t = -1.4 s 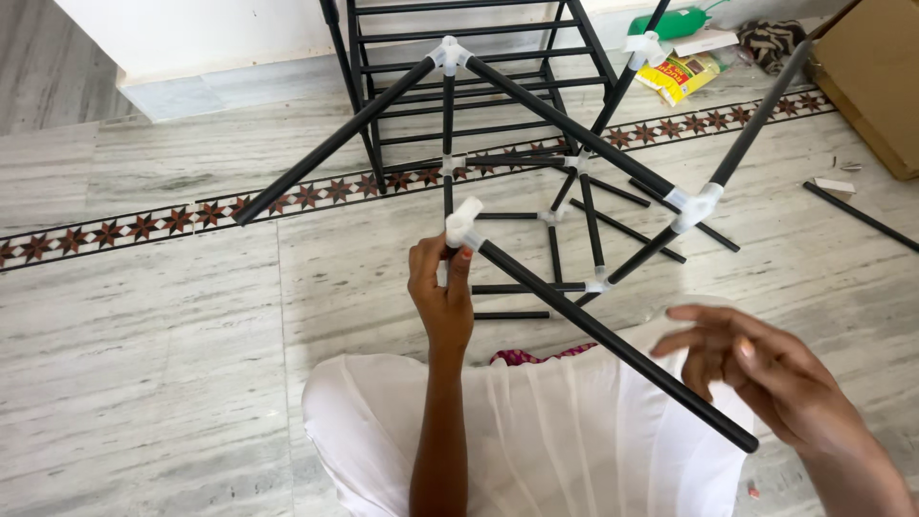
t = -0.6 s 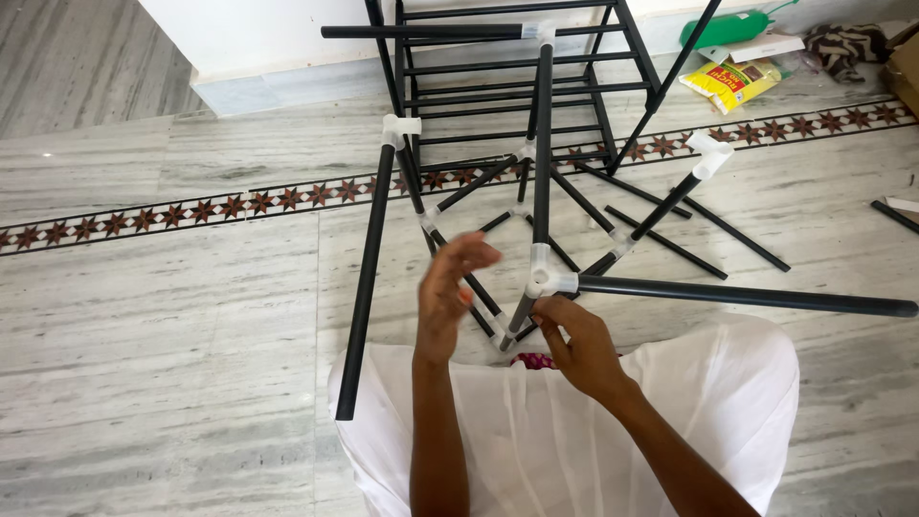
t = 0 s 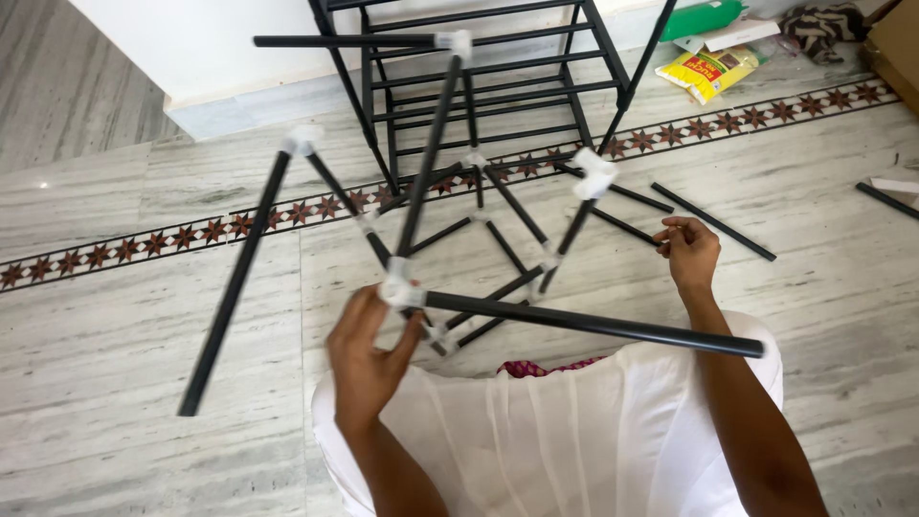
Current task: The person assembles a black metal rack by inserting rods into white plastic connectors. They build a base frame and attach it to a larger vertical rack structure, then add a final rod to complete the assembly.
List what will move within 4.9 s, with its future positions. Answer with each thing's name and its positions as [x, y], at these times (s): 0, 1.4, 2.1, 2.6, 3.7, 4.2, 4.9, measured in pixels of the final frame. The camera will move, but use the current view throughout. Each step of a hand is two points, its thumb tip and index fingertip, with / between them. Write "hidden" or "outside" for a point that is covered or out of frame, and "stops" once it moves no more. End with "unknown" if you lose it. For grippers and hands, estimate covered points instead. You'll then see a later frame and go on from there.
black rod frame with white connectors: [459, 230] [354, 239] [360, 287] [474, 261] [482, 218] [468, 221] [482, 217]
black metal rod: [639, 234] [625, 235] [632, 261] [635, 265] [730, 277] [509, 294] [542, 334]
left hand: [416, 314]/[407, 289] [462, 301]/[466, 273] [434, 414]/[450, 389] [507, 415]/[522, 391] [457, 357]/[438, 289] [481, 345]/[441, 301] [459, 330]/[453, 289]
right hand: [672, 226]/[662, 222] [633, 264]/[639, 229] [635, 268]/[633, 237] [637, 269]/[635, 241] [668, 287]/[666, 285] [480, 334]/[477, 305] [577, 350]/[573, 288]

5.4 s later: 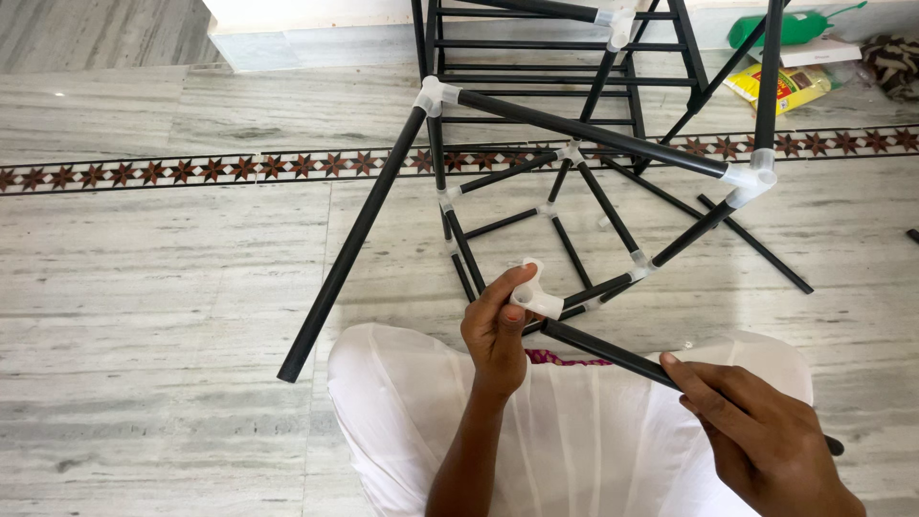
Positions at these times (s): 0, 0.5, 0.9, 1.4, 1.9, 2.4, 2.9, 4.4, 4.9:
black rod frame with white connectors: [563, 198] [560, 197] [562, 201] [572, 204] [541, 164] [535, 174] [584, 200] [602, 193] [594, 200]
black metal rod: [682, 383] [730, 390] [724, 397] [673, 359] [739, 255] [761, 269] [876, 146] [828, 42] [811, 48]
left hand: [516, 308]/[529, 266] [513, 310]/[538, 273] [530, 317]/[548, 279] [531, 318]/[539, 280] [547, 274]/[554, 271] [568, 298]/[567, 286] [689, 366]/[704, 309] [620, 307]/[620, 284] [627, 311]/[607, 258]
right hand: [694, 407]/[670, 363] [735, 405]/[692, 361] [739, 444]/[683, 379] [722, 396]/[655, 341] outside [732, 216]/[718, 220] [680, 238]/[673, 233] [723, 233]/[711, 231] [725, 231]/[714, 231]

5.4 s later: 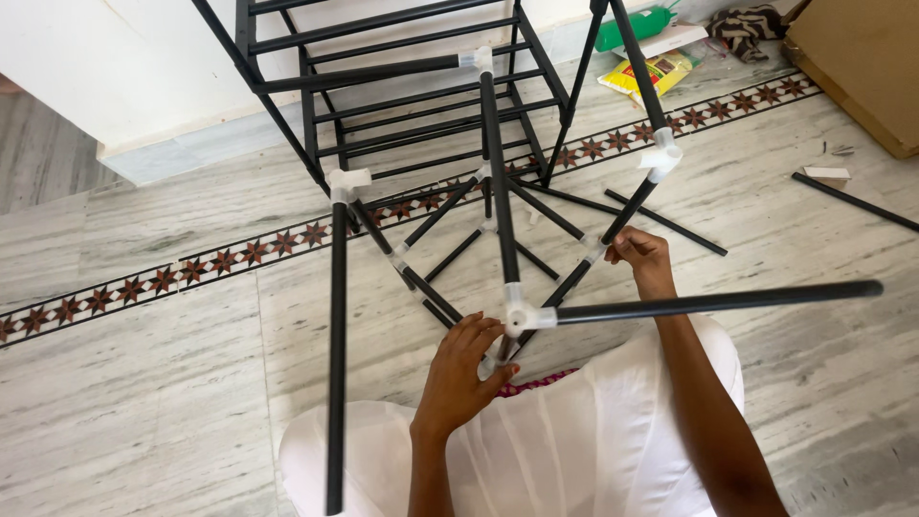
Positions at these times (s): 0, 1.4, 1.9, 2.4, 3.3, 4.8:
black rod frame with white connectors: [500, 230] [386, 270] [390, 269] [399, 287] [399, 287] [362, 282]
black metal rod: [638, 60] [606, 256] [620, 251] [629, 267] [629, 267] [632, 258]
black metal rod: [570, 198] [563, 208] [565, 228] [592, 270] [405, 240] [383, 229]
left hand: [513, 363]/[502, 330] [460, 373]/[468, 352] [470, 373]/[477, 355] [402, 384]/[436, 364] [433, 334]/[434, 336] [406, 288]/[422, 249]
right hand: [616, 235]/[606, 246] [581, 237]/[591, 202] [582, 254]/[586, 228] [625, 301]/[606, 273] [459, 283]/[430, 250] [502, 434]/[498, 321]

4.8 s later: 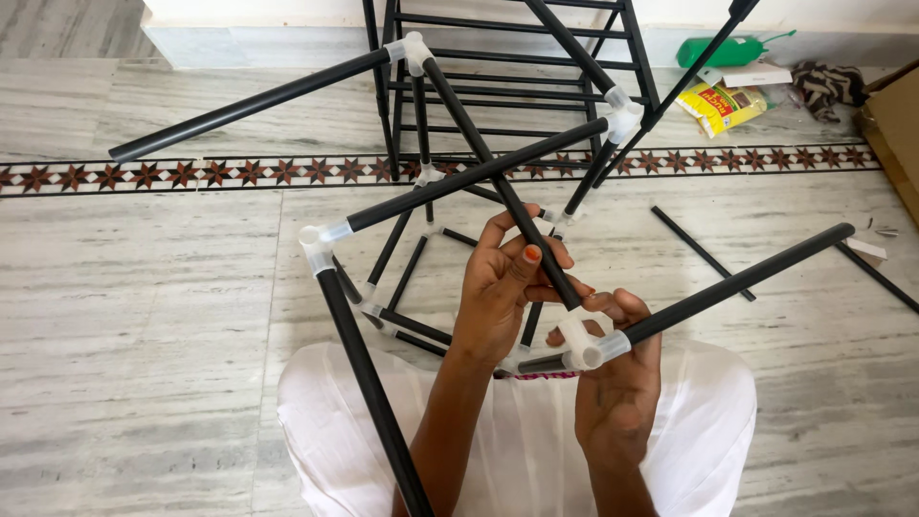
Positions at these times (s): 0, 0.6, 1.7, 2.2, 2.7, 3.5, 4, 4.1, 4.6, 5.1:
black rod frame with white connectors: [467, 230] [467, 225] [484, 228] [482, 223] [483, 222] [492, 214] [499, 225] [500, 227] [503, 232] [505, 224]
black metal rod: [737, 284] [735, 284] [752, 288] [745, 281] [738, 281] [736, 286] [740, 277] [740, 276] [742, 281] [711, 272]
black metal rod: [501, 182] [495, 179] [508, 192] [512, 184] [516, 180] [528, 172] [538, 171] [537, 173] [530, 197] [519, 173]
left hand: [529, 248]/[536, 215] [523, 242]/[530, 211] [565, 305]/[576, 271] [586, 304]/[589, 269] [591, 304]/[592, 266] [592, 305]/[607, 268] [364, 319]/[377, 297] [259, 311]/[272, 298] [512, 52]/[452, 39] [513, 62]/[473, 66]
right hand: [633, 419]/[620, 308] [604, 356]/[586, 311] [579, 348]/[605, 319] [587, 335]/[608, 321] [590, 330]/[607, 319] [601, 352]/[615, 307] [598, 334]/[618, 298] [593, 336]/[618, 301] [573, 282]/[584, 274] [553, 263]/[558, 241]

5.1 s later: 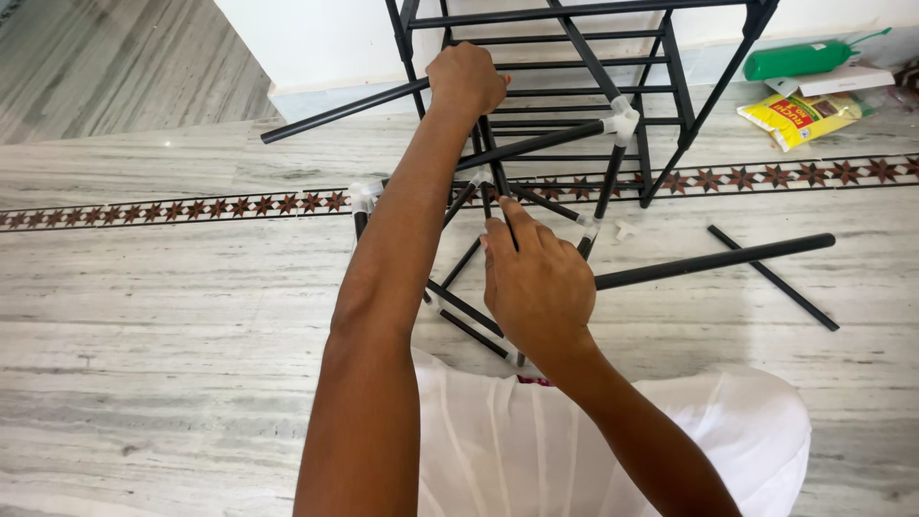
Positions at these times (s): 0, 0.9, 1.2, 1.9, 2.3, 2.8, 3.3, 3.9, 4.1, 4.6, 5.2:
black rod frame with white connectors: [503, 223] [494, 220] [500, 224] [593, 222] [614, 241] [615, 236] [624, 239] [628, 242] [624, 252] [617, 254] [615, 260]
black metal rod: [704, 263] [674, 256] [704, 251] [818, 334] outside [901, 328] [878, 355] [879, 366] [889, 379] [863, 416] [848, 419]
black metal rod: [497, 175] [491, 172] [502, 163] [617, 153] [659, 189] [663, 182] [672, 194] [678, 201] [678, 213] [663, 221] [662, 223]
left hand: [508, 82]/[474, 90] [485, 75]/[483, 81] [475, 68]/[464, 73] [483, 147]/[470, 134] [493, 199]/[506, 205] [504, 181]/[520, 185] [530, 163]/[546, 191] [546, 173]/[560, 168] [537, 182]/[561, 179] [533, 179]/[558, 195] [542, 168]/[560, 189]
right hand: [489, 243]/[494, 225] [491, 244]/[476, 209] [520, 232]/[506, 219] [767, 130]/[763, 137] [841, 136]/[812, 143] [755, 172]/[782, 161] [711, 188]/[739, 169] [716, 191]/[745, 177] [718, 203]/[742, 187] [702, 222]/[724, 210] [704, 214]/[703, 203]

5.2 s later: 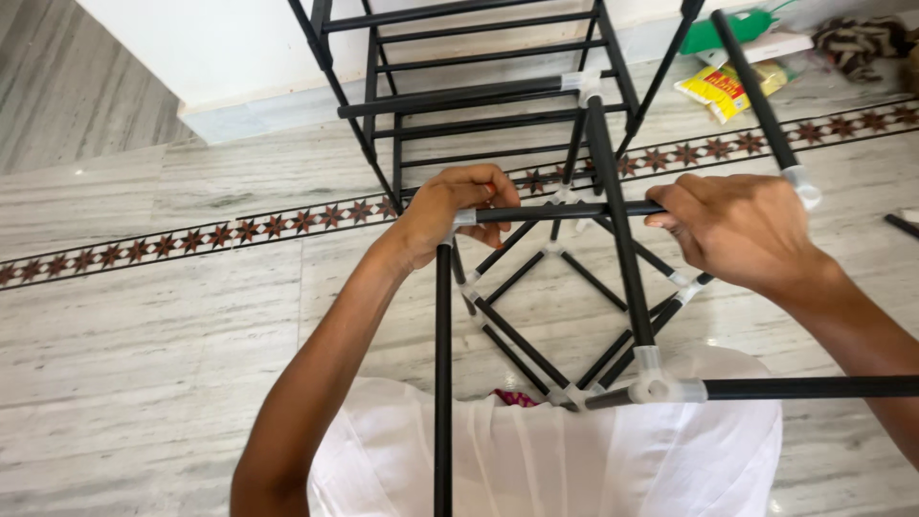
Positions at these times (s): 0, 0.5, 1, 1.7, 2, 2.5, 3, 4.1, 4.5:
black rod frame with white connectors: [577, 258] [581, 244] [584, 239] [571, 244] [576, 233] [569, 234] [578, 231] [528, 286] [294, 330]
black metal rod: [821, 388] [885, 351] [879, 361] [875, 337] [839, 322] [832, 333] [836, 325] [854, 455] [480, 304]
black metal rod: [619, 218] [617, 205] [619, 206] [605, 195] [590, 189] [584, 193] [597, 179] [562, 261] [209, 299]
left hand: [487, 180]/[510, 200] [476, 124]/[513, 140] [481, 125]/[502, 155] [594, 47]/[541, 48] [598, 62]/[542, 79] [580, 62]/[548, 65] [373, 171]/[383, 159] [389, 319]/[398, 316] [196, 430]/[242, 415]
right hand: [659, 206]/[657, 195] outside/[836, 4] outside outside/[807, 513] [588, 345]/[598, 312] [558, 318]/[599, 285] [574, 404]/[615, 366] [537, 443]/[544, 426] [550, 431]/[555, 410]

